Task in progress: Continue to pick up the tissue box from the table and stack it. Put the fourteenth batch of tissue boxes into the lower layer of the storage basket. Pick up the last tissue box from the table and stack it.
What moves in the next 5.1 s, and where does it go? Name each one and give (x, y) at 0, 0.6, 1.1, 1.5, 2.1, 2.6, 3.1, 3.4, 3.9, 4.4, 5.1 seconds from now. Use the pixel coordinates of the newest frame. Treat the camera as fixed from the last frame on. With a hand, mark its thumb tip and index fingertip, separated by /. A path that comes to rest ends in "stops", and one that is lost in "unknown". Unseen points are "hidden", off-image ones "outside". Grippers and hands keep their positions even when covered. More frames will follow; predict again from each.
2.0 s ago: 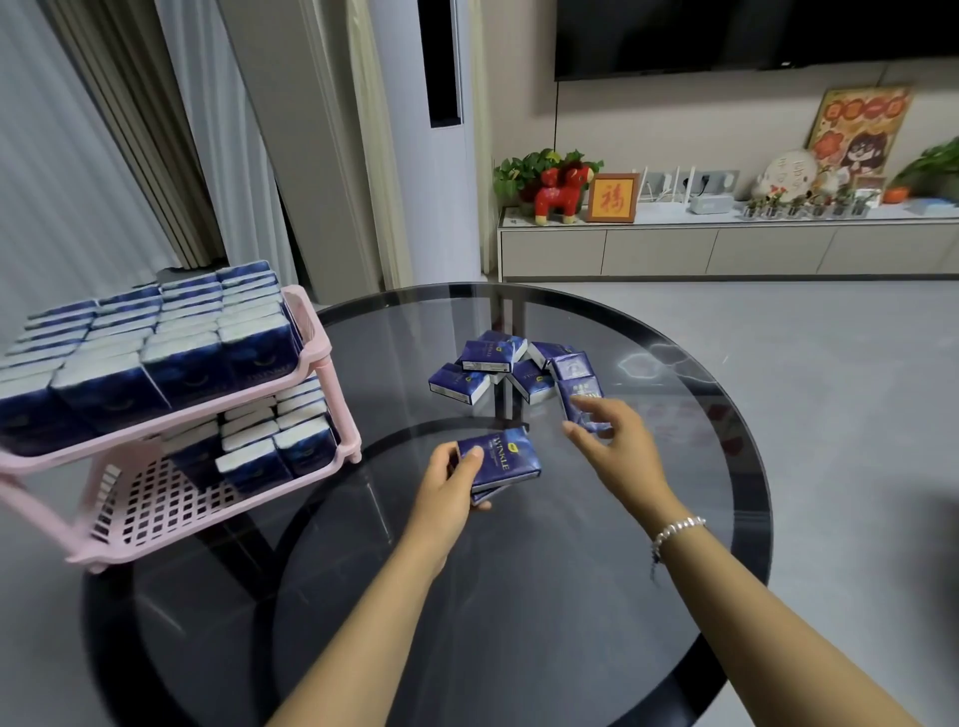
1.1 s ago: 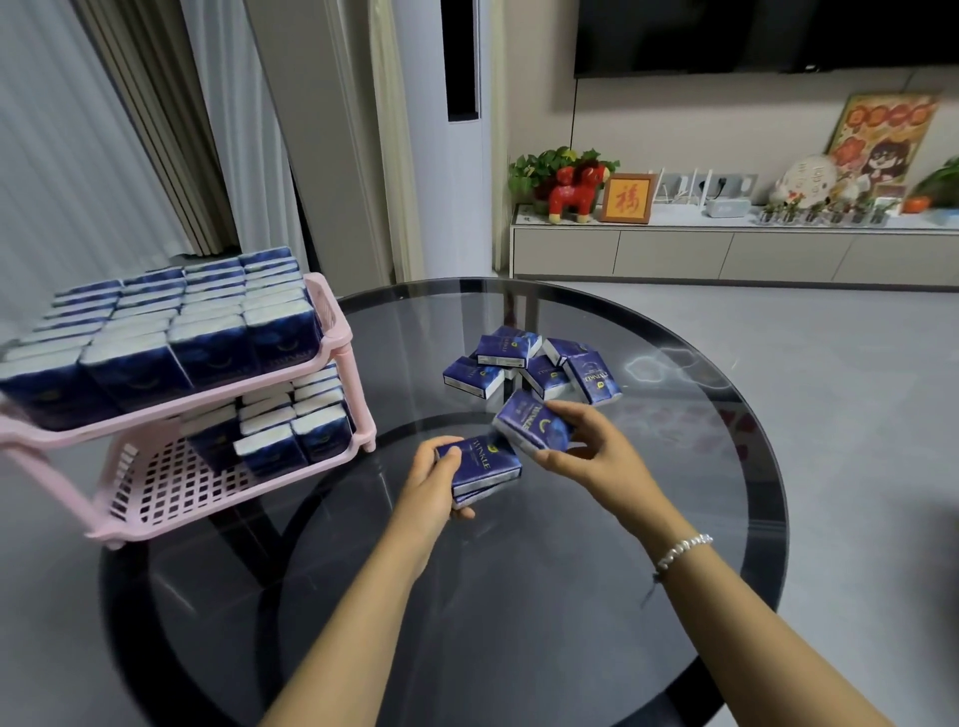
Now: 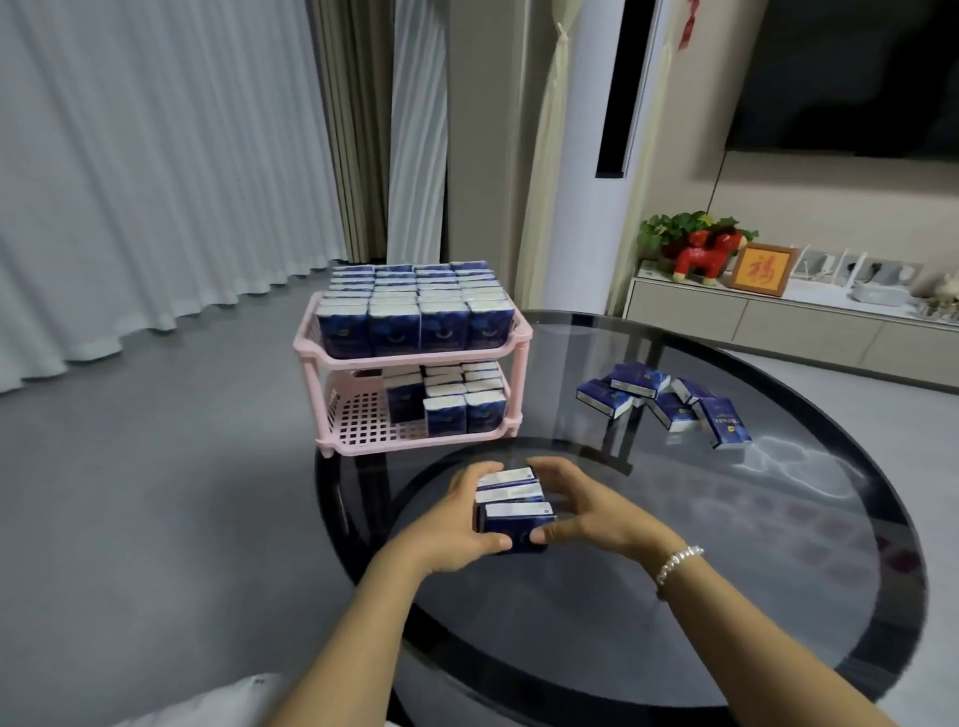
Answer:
stack of two blue tissue packs: (508, 487) (488, 458) (397, 417) (403, 389) stops
blue tissue pack: (518, 526) (497, 486) (408, 443) (410, 412) (414, 410) (413, 413) stops
blue tissue pack: (638, 379) (638, 379) (638, 379) (638, 379) (638, 379) (638, 379) (638, 379) (638, 379) (646, 380) (642, 394) (592, 480)
blue tissue pack: (689, 391) (689, 391) (689, 391) (689, 391) (689, 391) (689, 391) (689, 391) (689, 391) (685, 393) (675, 399) (641, 479)
blue tissue pack: (604, 397) (604, 397) (604, 397) (604, 397) (604, 397) (604, 397) (604, 397) (604, 397) (609, 411) (603, 427) (558, 544)
blue tissue pack: (671, 412) (671, 412) (671, 412) (671, 412) (671, 412) (671, 412) (671, 412) (671, 412) (668, 409) (669, 421) (640, 521)
blue tissue pack: (722, 421) (722, 421) (722, 421) (722, 421) (722, 421) (722, 421) (722, 421) (722, 421) hidden hidden (709, 547)
left hand: (512, 537)/(505, 458) (497, 503)/(462, 431) (414, 465)/(384, 414) (414, 430)/(380, 406) (410, 424)/(393, 408) (405, 419)/(385, 394) (519, 417)/(521, 410) (612, 405)/(612, 402) (656, 366)/(640, 355) (656, 377)/(650, 377) (607, 460)/(584, 445)
right hand: (533, 538)/(524, 464) (505, 506)/(504, 447) (408, 455)/(410, 399) (398, 423)/(397, 365) (400, 420)/(403, 371) (409, 414)/(410, 374) (574, 404)/(568, 394) (673, 409)/(675, 401) (676, 385)/(688, 376) (670, 390)/(670, 379) (638, 476)/(650, 442)

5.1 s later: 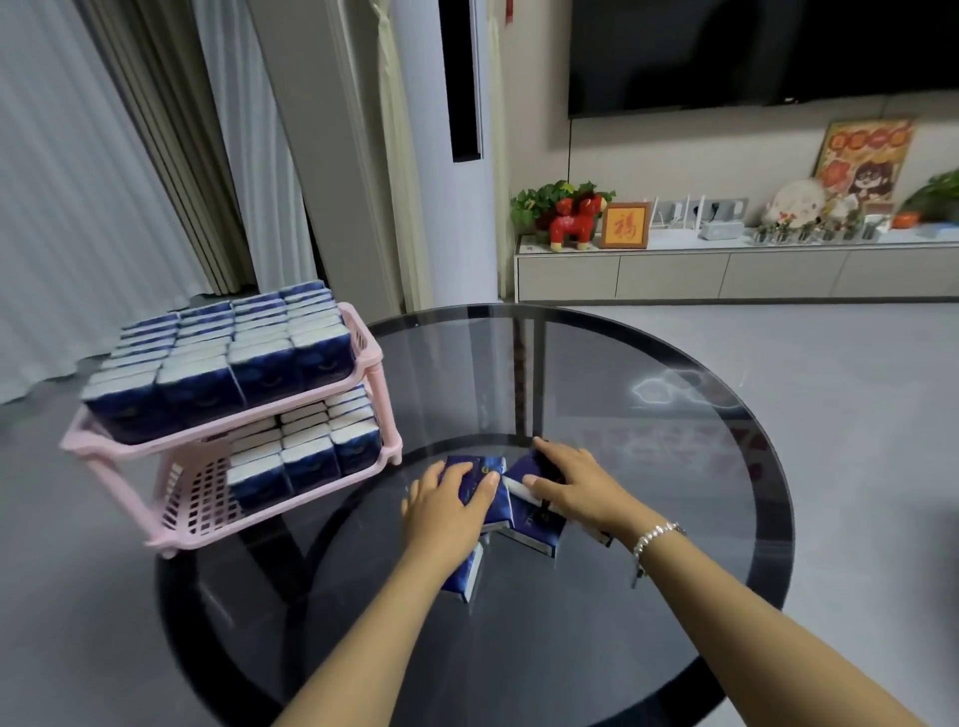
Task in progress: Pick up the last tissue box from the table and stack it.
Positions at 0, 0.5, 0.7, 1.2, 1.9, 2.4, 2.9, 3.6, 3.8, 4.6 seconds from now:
blue tissue pack: (482, 492) (456, 508) (421, 496) (356, 510) (339, 537) (334, 538) (331, 536) (341, 502) (309, 506) (169, 474)
blue tissue pack: (532, 475) (519, 467) (496, 452) (385, 496) (361, 534) (357, 538) (348, 534) (351, 514) (319, 516) (187, 474)
blue tissue pack: (463, 570) (441, 577) (441, 577) (441, 577) (437, 574) (398, 551) (373, 549) (364, 560) (331, 563) (199, 495)
blue tissue pack: (602, 531) (574, 522) stops
left hand: (489, 469)/(469, 456) (473, 499)/(446, 491) (403, 494)/(409, 469) (341, 502)/(365, 484) (347, 525)/(341, 514) (345, 528)/(344, 509) (368, 560)/(350, 511) (365, 575)/(315, 497) (330, 581)/(290, 498) (191, 530)/(155, 515)
right hand: (525, 476)/(533, 434) (510, 470)/(514, 437) (492, 445)/(491, 415) (382, 492)/(377, 460) (432, 596)/(447, 545) (395, 520)/(379, 495) (349, 527)/(336, 486) (339, 566)/(319, 489) (313, 580)/(291, 497) (185, 508)/(172, 441)

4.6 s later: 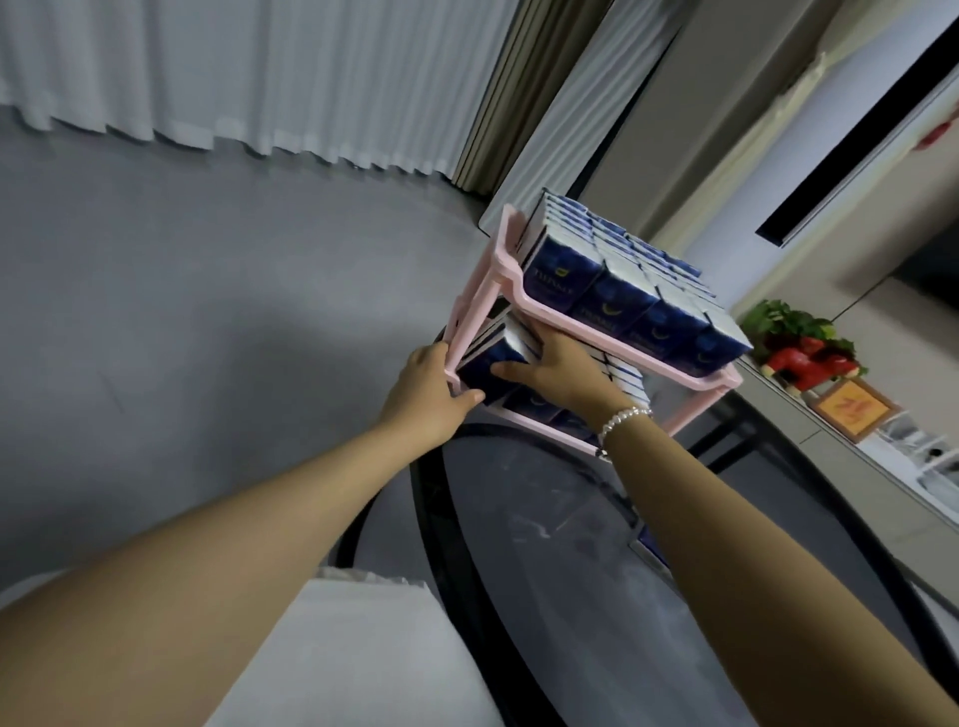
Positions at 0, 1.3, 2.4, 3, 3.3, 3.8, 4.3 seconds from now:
blue tissue pack: (496, 364) (499, 338) (517, 347) stops
blue tissue pack: hidden hidden (665, 551) (614, 594) (614, 595) (604, 600) (615, 623)
blue tissue pack: hidden hidden (686, 529) (609, 532) (610, 530) (626, 565) (621, 585)
left hand: (479, 388)/(452, 350) (497, 378)/(455, 344) (651, 508)/(632, 481) (624, 584)/(613, 493) (624, 581)/(618, 487) (632, 523)/(615, 491) (632, 602)/(626, 562)
right hand: (491, 369)/(510, 306) (494, 334)/(511, 318) (681, 539)/(699, 502) (629, 546)/(633, 502) (630, 544)/(643, 524) (666, 566)/(663, 551) (652, 602)/(650, 582)

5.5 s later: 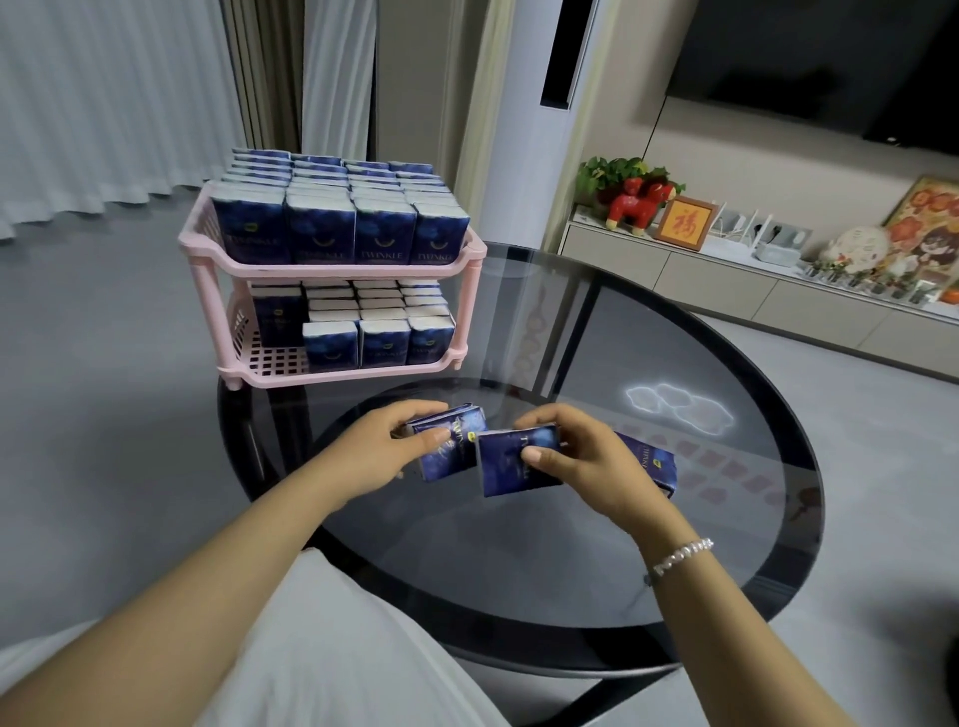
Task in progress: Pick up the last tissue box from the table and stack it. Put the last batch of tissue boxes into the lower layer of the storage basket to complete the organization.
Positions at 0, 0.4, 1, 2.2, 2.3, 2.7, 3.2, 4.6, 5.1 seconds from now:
blue tissue pack: (442, 424) (438, 458) (459, 430) (455, 410) (456, 410) (447, 406) (410, 398) (245, 315) (253, 319)
blue tissue pack: (451, 445) (450, 458) (468, 438) (459, 430) (459, 431) (453, 423) (417, 410) (258, 322) (263, 326)
blue tissue pack: (517, 460) (473, 461) (482, 456) (458, 453) (460, 452) (457, 444) (422, 421) (253, 328) (259, 332)
blue tissue pack: (649, 465) (649, 465) (633, 459) (470, 486) (470, 484) (461, 477) (431, 454) (262, 348) (271, 349)
left hand: (446, 428)/(455, 403) (472, 425)/(473, 414) (472, 450)/(475, 413) (477, 511)/(474, 398) (478, 513)/(475, 398) (468, 499)/(458, 382) (439, 472)/(427, 375) (263, 373)/(225, 344) (264, 366)/(236, 341)
right hand: (521, 449)/(519, 430) (473, 449)/(469, 420) (623, 458)/(640, 446) (462, 504)/(483, 405) (465, 504)/(488, 386) (461, 500)/(476, 387) (442, 476)/(429, 388) (277, 352)/(251, 276) (269, 365)/(252, 284)

